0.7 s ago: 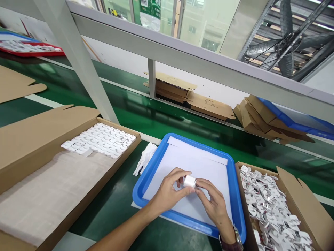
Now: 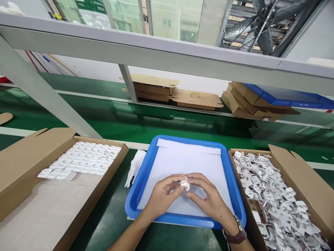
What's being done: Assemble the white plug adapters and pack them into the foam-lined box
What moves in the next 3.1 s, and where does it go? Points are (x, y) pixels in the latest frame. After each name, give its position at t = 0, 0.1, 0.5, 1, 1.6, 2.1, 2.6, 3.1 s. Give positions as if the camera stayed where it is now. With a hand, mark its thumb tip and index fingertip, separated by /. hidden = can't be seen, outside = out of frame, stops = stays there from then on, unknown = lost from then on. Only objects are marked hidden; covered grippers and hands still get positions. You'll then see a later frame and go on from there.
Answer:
left hand: (185, 187)/(187, 181) (185, 189)/(187, 184) (186, 190)/(190, 184) (185, 190)/(189, 182) (187, 188)/(190, 180) (187, 189)/(190, 180) (190, 191)/(193, 182) (192, 196)/(191, 178)
right hand: (189, 193)/(186, 182) (190, 189)/(187, 178) (190, 190)/(186, 178) (189, 189)/(186, 178) (190, 186)/(190, 172) (189, 187)/(187, 176) (191, 187)/(191, 176) (191, 181)/(189, 173)

